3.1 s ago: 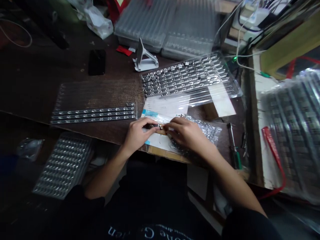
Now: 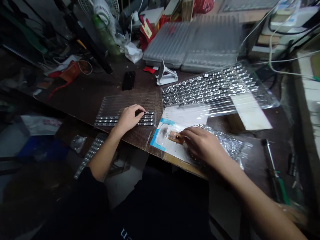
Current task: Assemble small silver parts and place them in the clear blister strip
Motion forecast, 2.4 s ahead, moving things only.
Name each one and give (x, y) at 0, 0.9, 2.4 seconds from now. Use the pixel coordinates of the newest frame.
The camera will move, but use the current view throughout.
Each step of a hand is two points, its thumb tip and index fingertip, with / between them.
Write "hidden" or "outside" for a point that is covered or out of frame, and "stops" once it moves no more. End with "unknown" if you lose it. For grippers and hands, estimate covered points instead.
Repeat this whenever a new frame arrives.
left hand: (143, 112)/(145, 112) (154, 106)/(153, 107) (176, 138)/(176, 137)
right hand: (184, 138)/(180, 136) (194, 136)/(192, 137) (187, 138)/(180, 138)

